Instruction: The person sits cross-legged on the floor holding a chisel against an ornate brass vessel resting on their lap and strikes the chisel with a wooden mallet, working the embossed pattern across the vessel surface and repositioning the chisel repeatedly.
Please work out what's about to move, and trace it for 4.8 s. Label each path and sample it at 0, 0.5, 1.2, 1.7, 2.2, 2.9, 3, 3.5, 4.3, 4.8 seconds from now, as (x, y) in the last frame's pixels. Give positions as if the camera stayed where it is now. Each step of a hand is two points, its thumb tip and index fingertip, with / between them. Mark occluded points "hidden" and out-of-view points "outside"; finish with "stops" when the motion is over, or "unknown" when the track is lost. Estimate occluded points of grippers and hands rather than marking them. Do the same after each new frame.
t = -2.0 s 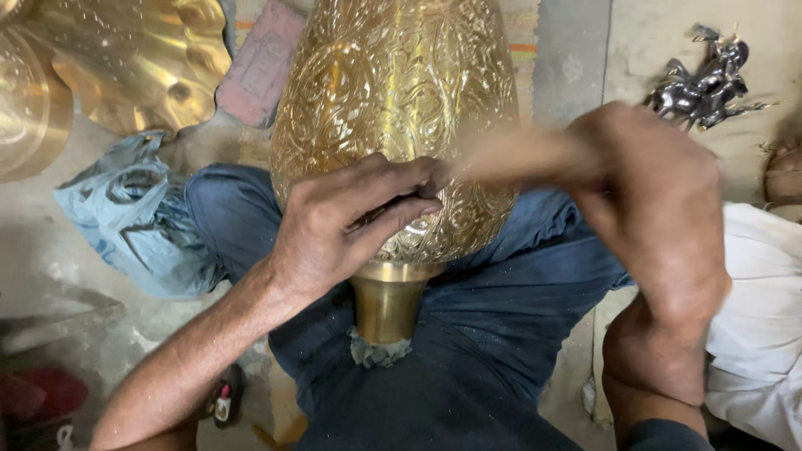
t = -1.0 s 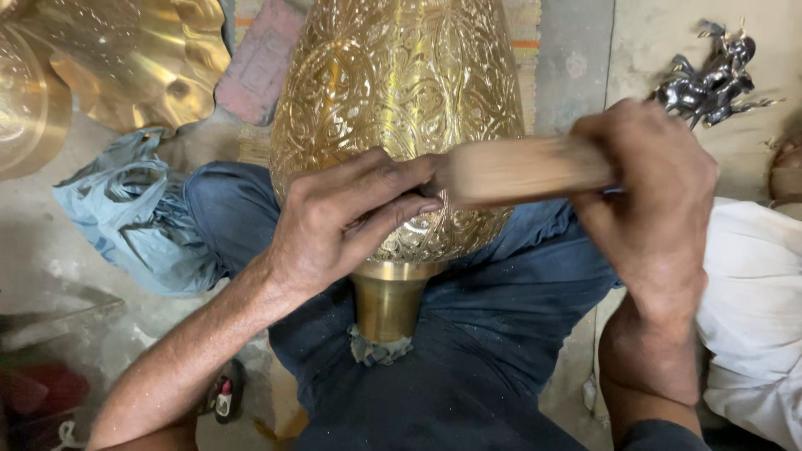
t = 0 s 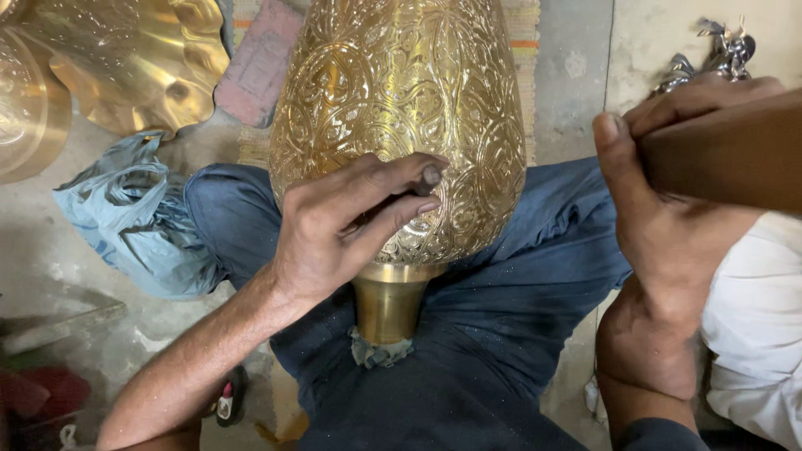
wooden mallet stick: (727, 153) (557, 161) (558, 167) (540, 152) (556, 138) (532, 165) (540, 160) (527, 119) (503, 32) (516, 65)
small metal chisel: (427, 179) (429, 188) (420, 170) (424, 186) (429, 175) (422, 186) (409, 170) (394, 161) (401, 149) (405, 155)
left hand: (420, 209)/(424, 166) (423, 212)/(421, 171) (418, 199)/(420, 161) (424, 205)/(419, 161) (422, 203)/(420, 158) (423, 210)/(423, 165) (413, 196)/(409, 158) (413, 186)/(393, 143) (416, 174)/(395, 135) (416, 173)/(395, 134)
right hand: (589, 134)/(626, 118) (579, 164)/(588, 131) (575, 173)/(592, 151) (572, 173)/(581, 148) (568, 163)/(590, 141) (572, 196)/(579, 152) (569, 180)/(578, 139) (548, 146)/(560, 101) (515, 48)/(536, 0) (548, 70)/(552, 27)

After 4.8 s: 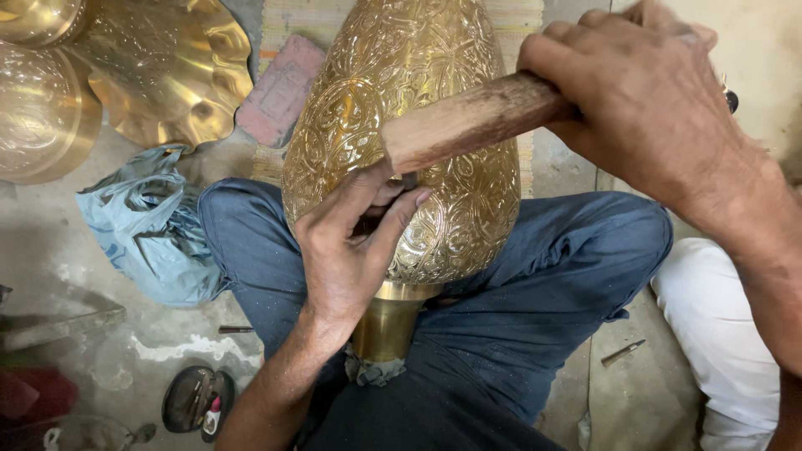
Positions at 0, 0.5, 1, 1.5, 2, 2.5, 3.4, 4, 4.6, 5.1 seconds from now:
wooden mallet stick: (514, 105) (507, 113) (513, 109) (512, 96) (503, 88) (510, 131) (508, 134) (507, 134) (487, 138) (517, 138)
left hand: (418, 197)/(401, 160) (421, 201)/(403, 171) (418, 195)/(399, 165) (417, 198)/(403, 163) (416, 198)/(399, 167) (416, 203)/(405, 173) (418, 204)/(407, 172) (419, 205)/(405, 177) (417, 207)/(405, 172) (414, 210)/(402, 185)
right hand: (543, 111)/(546, 75) (533, 116)/(542, 84) (542, 118)/(553, 83) (526, 122)/(556, 89) (535, 138)/(563, 99) (548, 124)/(549, 98) (538, 118)/(543, 92) (536, 121)/(544, 96) (533, 147)/(547, 110) (545, 134)/(560, 104)

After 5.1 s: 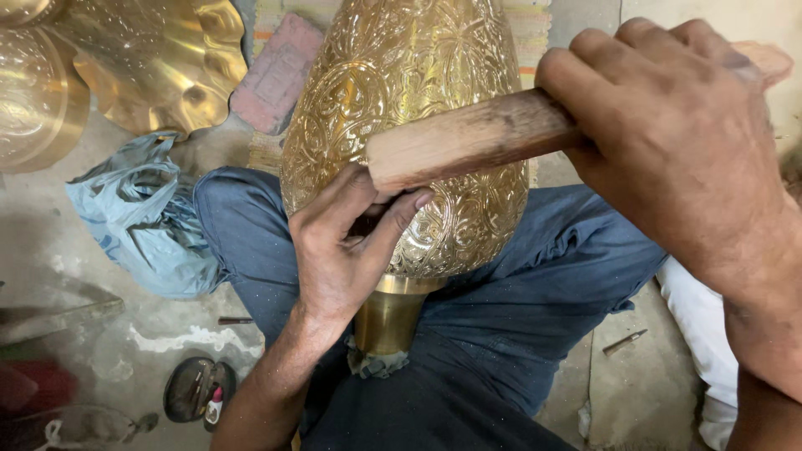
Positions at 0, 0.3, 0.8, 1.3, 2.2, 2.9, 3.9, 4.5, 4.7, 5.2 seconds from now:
wooden mallet stick: (526, 125) (513, 98) (506, 148) (514, 177) (540, 164) (536, 180) (529, 184) (541, 178) stops
small metal chisel: (405, 178) (403, 178) (428, 208) (414, 219) hidden hidden hidden hidden hidden hidden
left hand: (418, 201)/(405, 175) (411, 198)/(397, 168) (433, 219)/(433, 192) (425, 230)/(413, 207) (406, 227)/(391, 214) (403, 232)/(383, 209) (406, 232)/(390, 215) (413, 231)/(400, 213) (417, 231)/(403, 210) (415, 231)/(405, 210)
right hand: (555, 121)/(573, 89) (534, 129)/(556, 88) (535, 177)/(555, 147) (528, 188)/(543, 154) (583, 148)/(587, 123) (572, 165)/(581, 133) (582, 186)/(583, 146) (581, 170)/(585, 135) (583, 172)/(582, 139) (581, 158)/(584, 138)

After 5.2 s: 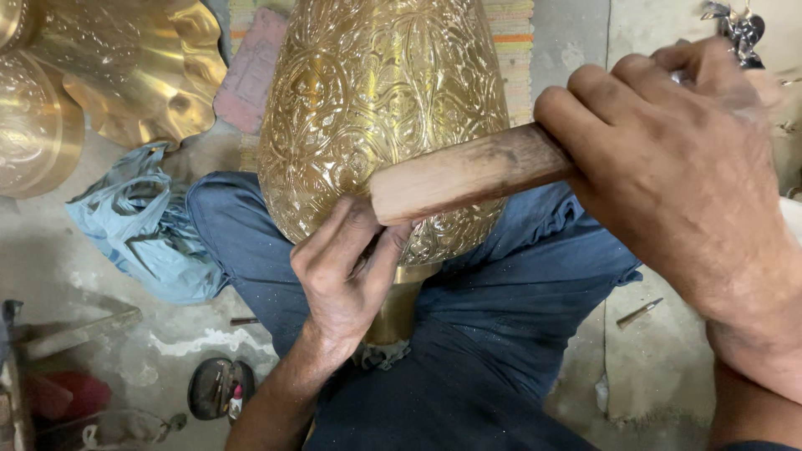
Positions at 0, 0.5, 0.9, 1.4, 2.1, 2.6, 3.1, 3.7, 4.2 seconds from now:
wooden mallet stick: (526, 155) (513, 165) (508, 137) (535, 137) (528, 157) (548, 133) (514, 161) (582, 123) (566, 126)
small metal chisel: hidden hidden (417, 183) (430, 189) (423, 195) (435, 183) stops
left hand: (405, 219)/(392, 198) (402, 222)/(391, 206) (419, 205)/(414, 167) (421, 219)/(423, 180) (423, 216)/(422, 176) (426, 213)/(423, 176) (424, 214)/(421, 178) (424, 212)/(426, 173) (428, 215)/(427, 173)
right hand: (569, 126)/(567, 104) (563, 164)/(559, 127) (541, 151)/(551, 122) (561, 145)/(570, 107) (535, 138)/(553, 115) (523, 171)/(558, 129) (539, 163)/(548, 141) (536, 141)/(590, 111) (545, 161)/(575, 103)

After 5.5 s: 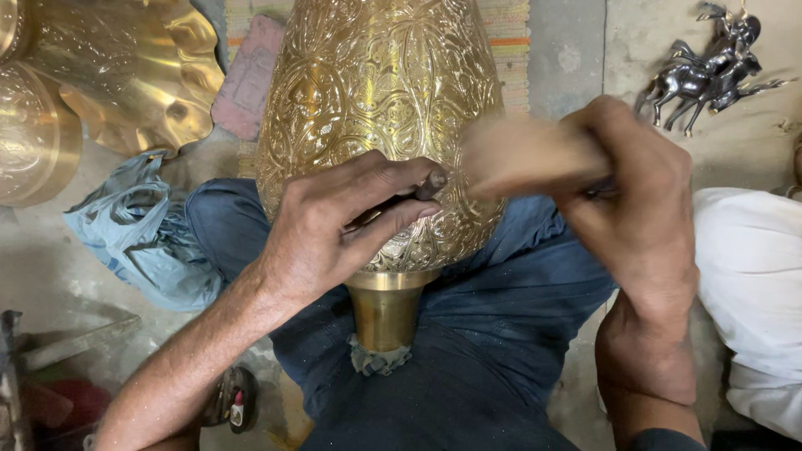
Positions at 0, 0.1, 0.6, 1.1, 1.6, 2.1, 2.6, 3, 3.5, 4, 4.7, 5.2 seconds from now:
wooden mallet stick: (551, 155) (532, 164) (524, 170) (537, 168) (556, 133) (522, 164) (551, 151) (535, 159) (574, 115) (517, 163) (539, 145) (527, 158)
small metal chisel: (431, 183) (429, 190) (429, 189) (430, 188) (430, 186) (411, 199) (428, 183) (424, 185) (429, 180) stops
right hand: (551, 168)/(571, 126) (559, 179)/(571, 140) (553, 175)/(554, 149) (571, 165)/(578, 132) (533, 169)/(569, 130) (556, 173)/(563, 140) (522, 171)/(561, 134) (544, 154)/(565, 126) (526, 160)/(564, 130) (552, 180)/(560, 142) (545, 173)/(561, 125) (565, 182)/(570, 134)

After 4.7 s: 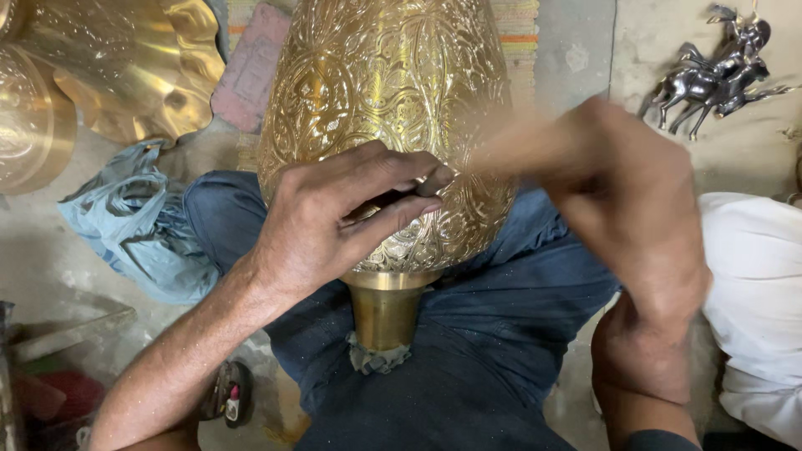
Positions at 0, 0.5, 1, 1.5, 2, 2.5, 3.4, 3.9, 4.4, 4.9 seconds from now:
wooden mallet stick: (545, 145) (532, 159) (526, 165) (662, 135) (552, 172) (550, 159) (507, 134) (465, 61) (430, 47) (467, 58)
small metal chisel: (436, 180) (435, 180) (433, 180) (432, 180) (433, 187) (403, 178) (403, 152) (373, 160) (375, 161) (381, 166)
left hand: (425, 211)/(423, 174) (423, 210)/(425, 171) (421, 210)/(414, 178) (424, 212)/(427, 170) (419, 214)/(421, 182) (403, 198)/(403, 171) (414, 177)/(400, 139) (399, 175)/(366, 150) (398, 175)/(367, 156) (398, 175)/(367, 158)
right hand: (550, 174)/(569, 126) (570, 184)/(578, 136) (564, 179)/(572, 159) (569, 122)/(584, 124) (565, 173)/(577, 136) (553, 173)/(574, 147) (537, 164)/(550, 136) (493, 63)/(498, 6) (496, 54)/outside (526, 37)/outside

